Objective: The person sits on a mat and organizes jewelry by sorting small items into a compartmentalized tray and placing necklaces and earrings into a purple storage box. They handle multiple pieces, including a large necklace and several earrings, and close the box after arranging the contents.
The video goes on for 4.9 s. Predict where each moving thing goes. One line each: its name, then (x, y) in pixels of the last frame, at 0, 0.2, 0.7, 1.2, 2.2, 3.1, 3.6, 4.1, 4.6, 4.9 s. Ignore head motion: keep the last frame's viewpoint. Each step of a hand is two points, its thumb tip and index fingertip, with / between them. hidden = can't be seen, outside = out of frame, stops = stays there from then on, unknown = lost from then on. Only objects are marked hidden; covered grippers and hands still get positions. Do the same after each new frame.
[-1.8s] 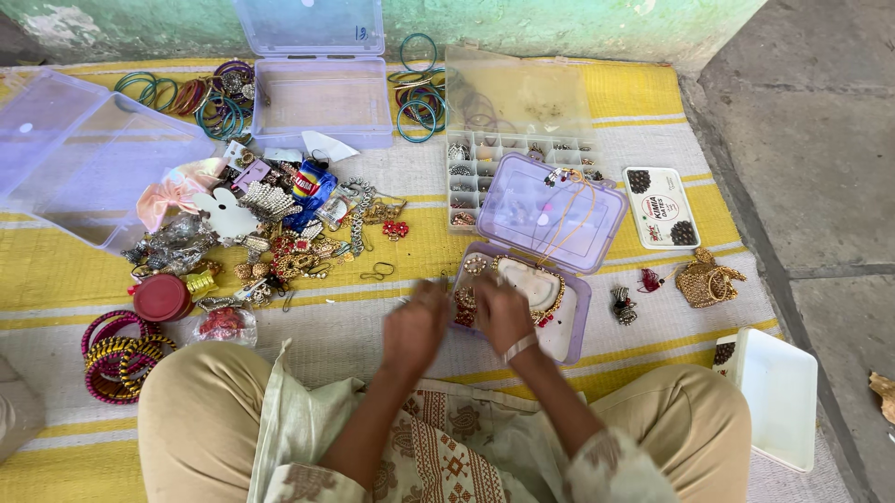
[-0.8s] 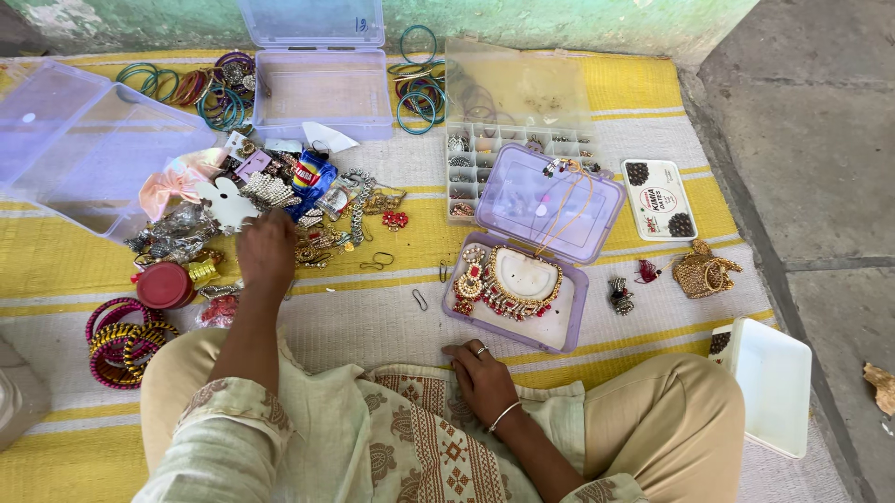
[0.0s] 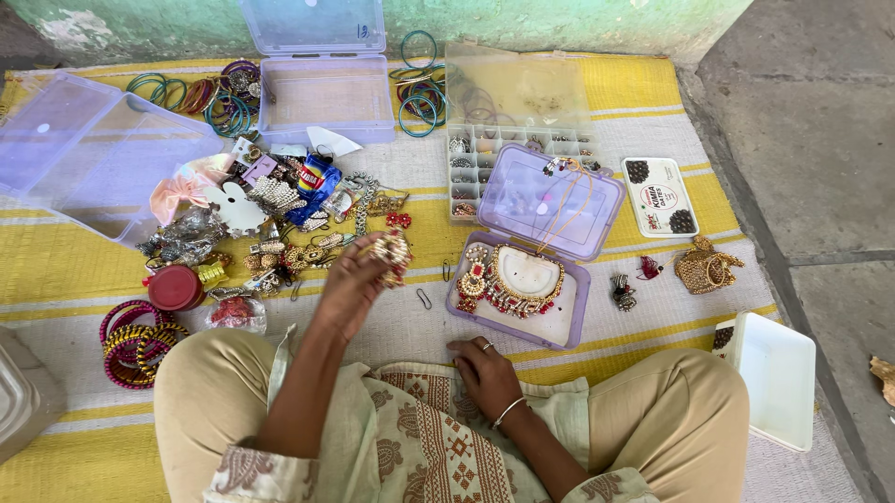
gold earring with red stone: (390, 253) (432, 282) (471, 308) (473, 310) (504, 305) (534, 304) (532, 310) (549, 308) (572, 292) (571, 298)
left hand: (387, 262)/(386, 237) (426, 295)/(427, 260) (465, 330)/(466, 298) (467, 340)/(470, 300) (490, 339)/(494, 300) (418, 288)/(406, 269) (526, 336)/(527, 307) (536, 335)/(536, 316) (559, 315)/(560, 289) (558, 315)/(557, 290)
right hand: (457, 359)/(451, 347) (471, 320)/(449, 324) (496, 285)/(484, 277) (497, 284)/(489, 269) (532, 267)/(522, 254) (560, 270)/(550, 257) (562, 270)/(553, 253) (588, 264)/(584, 250) (607, 246)/(607, 240) (604, 247)/(603, 243)

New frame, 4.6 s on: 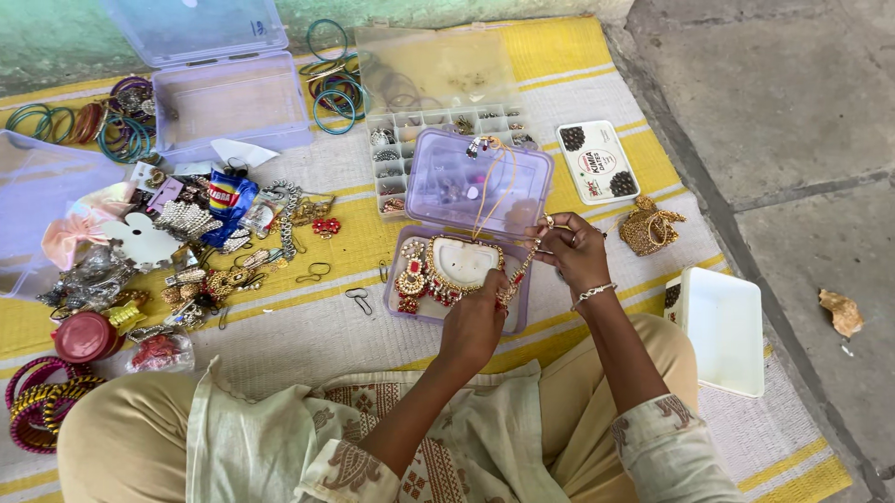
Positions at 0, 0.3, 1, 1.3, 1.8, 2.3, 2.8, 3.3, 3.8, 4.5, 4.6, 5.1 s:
gold earring with red stone: (509, 288) (510, 293) (508, 299) (524, 296) (537, 317) (527, 322) (519, 330) (514, 324) (510, 291) stops
left hand: (502, 313)/(499, 286) (502, 311)/(498, 286) (501, 315)/(508, 310) (517, 292)/(518, 285) (530, 341)/(531, 332) (517, 346)/(519, 335) (507, 350)/(507, 337) (504, 344)/(503, 325) (508, 316)/(508, 310) (514, 346)/(508, 316) stops
right hand: (542, 232)/(542, 226) (541, 233)/(541, 228) (549, 239)/(545, 235) (534, 265)/(526, 283) (557, 256)/(550, 242) (558, 251)/(567, 217) (555, 251)/(551, 230) (549, 245)/(540, 230) (534, 222)/(530, 208) (521, 266)/(521, 257) (520, 265)/(521, 256) (512, 275)/(521, 266)

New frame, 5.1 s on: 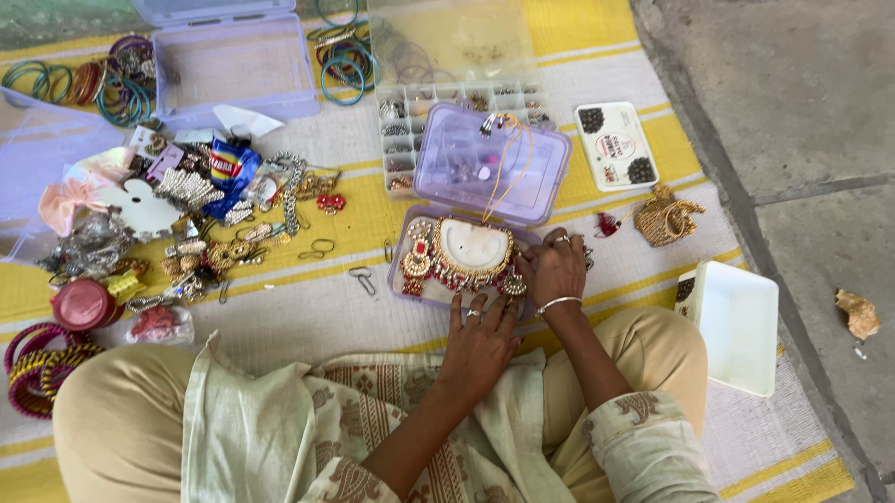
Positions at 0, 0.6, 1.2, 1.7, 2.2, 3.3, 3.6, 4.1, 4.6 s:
gold earring with red stone: (417, 258) (417, 258) (417, 258) (417, 258) (417, 258) (411, 267) (411, 275) (425, 267) (450, 250)
gold earring with red stone: (513, 279) (498, 297) stops
gold pendant on a short chain (maang tikka): (227, 253) (227, 253) (227, 253) (239, 254) (252, 255) (362, 297) (362, 296) (311, 276) (301, 286)
left hand: (517, 342)/(514, 304) (480, 333)/(480, 301) (369, 308)/(372, 277) (247, 276)/(240, 256) (246, 256)/(247, 237) (353, 290)/(356, 273) (351, 290)/(355, 271) (308, 286)/(307, 258) (426, 288)/(416, 254)
right hand: (518, 264)/(527, 255) (509, 296)/(507, 283) (447, 342)/(445, 323) (448, 340)/(447, 323) (447, 341)/(444, 324) (418, 264)/(410, 246) (412, 272)/(408, 253) (418, 272)/(416, 256) (453, 248)/(456, 212)

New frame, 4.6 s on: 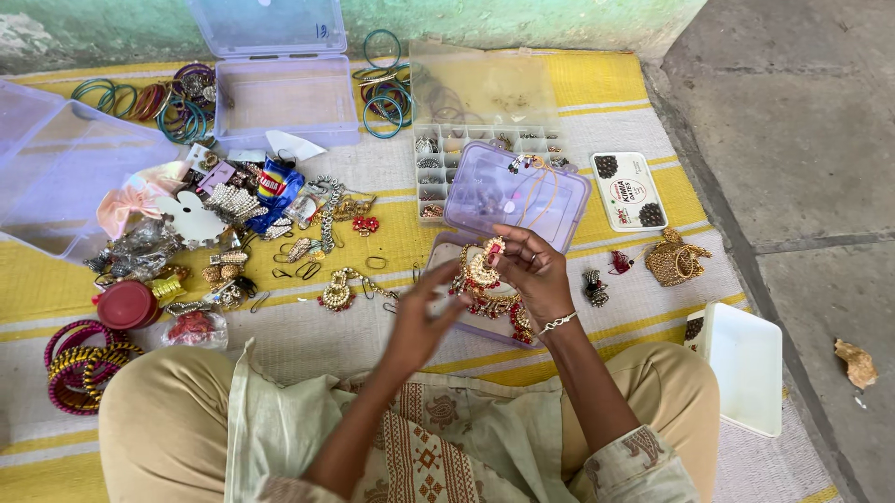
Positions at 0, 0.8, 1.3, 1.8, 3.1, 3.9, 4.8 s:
gold earring with red stone: (482, 265) (483, 273) (478, 267) (478, 285) (473, 279) (474, 284) (460, 259)
left hand: (461, 299)/(453, 267) (487, 302)/(486, 287) (475, 294)/(478, 284) (476, 312)/(467, 300) (473, 295)/(460, 296) (473, 294)/(459, 291) (452, 272)/(444, 262)
right hand: (491, 262)/(496, 230) (504, 249)/(502, 237) (499, 251)/(493, 234) (491, 260)/(490, 245) (487, 272)/(484, 262) (485, 282)/(485, 270) (478, 247)/(473, 236)

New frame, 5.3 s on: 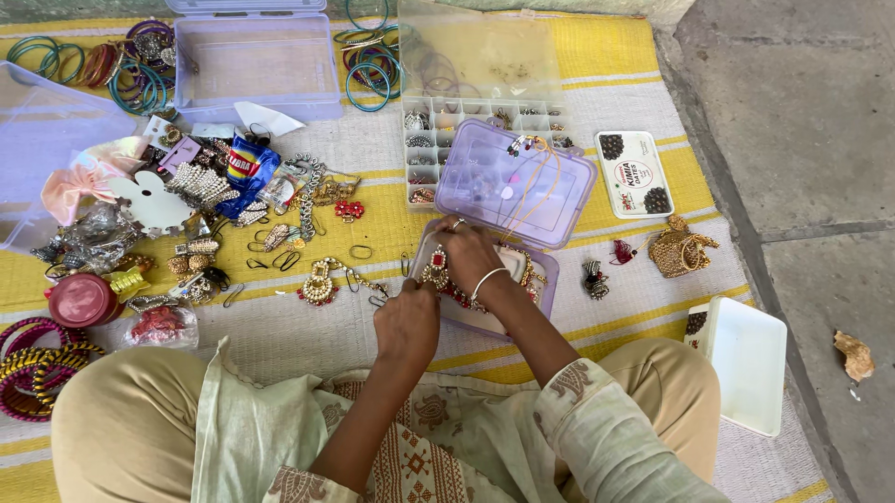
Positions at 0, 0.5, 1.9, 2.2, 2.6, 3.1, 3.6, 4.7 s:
gold pendant on a short chain (maang tikka): (317, 286) (317, 286) (480, 322) (479, 324) (487, 331) (488, 278) (490, 263) (490, 259)
left hand: (428, 299)/(426, 302) (387, 288)/(384, 277) (473, 337)/(478, 301) (471, 335)/(474, 311) (476, 337)/(476, 323) (473, 289)/(477, 270) (477, 269)/(476, 252) (484, 297)/(483, 277)
right hand: (458, 254)/(434, 240) (479, 269)/(460, 254) (507, 277)/(478, 272) (502, 283)/(498, 259) (521, 277)/(516, 263) (528, 230)/(527, 220) (519, 229)/(516, 224) (532, 246)/(521, 225)

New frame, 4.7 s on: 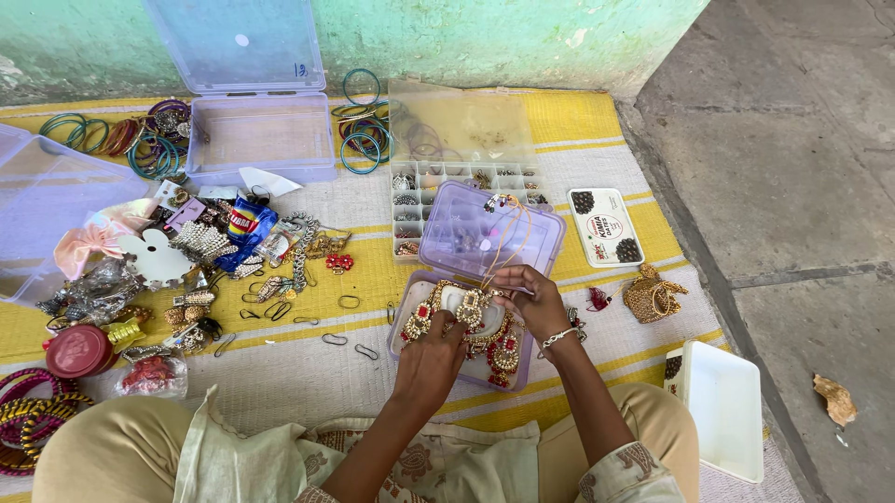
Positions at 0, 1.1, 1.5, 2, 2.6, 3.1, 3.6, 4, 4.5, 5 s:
gold and red necklace with cord: (477, 340) (477, 340) (477, 340) (477, 340) (477, 340) (477, 340) (477, 340) (477, 340) (455, 335) (464, 335)
left hand: (464, 346)/(463, 326) (389, 332)/(385, 314) (387, 334)/(386, 324) (388, 336)/(387, 326) (388, 338)/(385, 328) (390, 347)/(390, 339) (385, 338)/(380, 319) (401, 347)/(398, 320) (418, 344)/(420, 320) (472, 295)/(476, 287)
right hand: (509, 296)/(498, 276) (526, 346)/(538, 322) (524, 342)/(534, 322) (522, 340)/(531, 320) (524, 338)/(533, 317) (528, 333)/(534, 313) (532, 327)/(539, 308) (488, 293)/(502, 267) (484, 267)/(482, 253) (494, 274)/(489, 262)

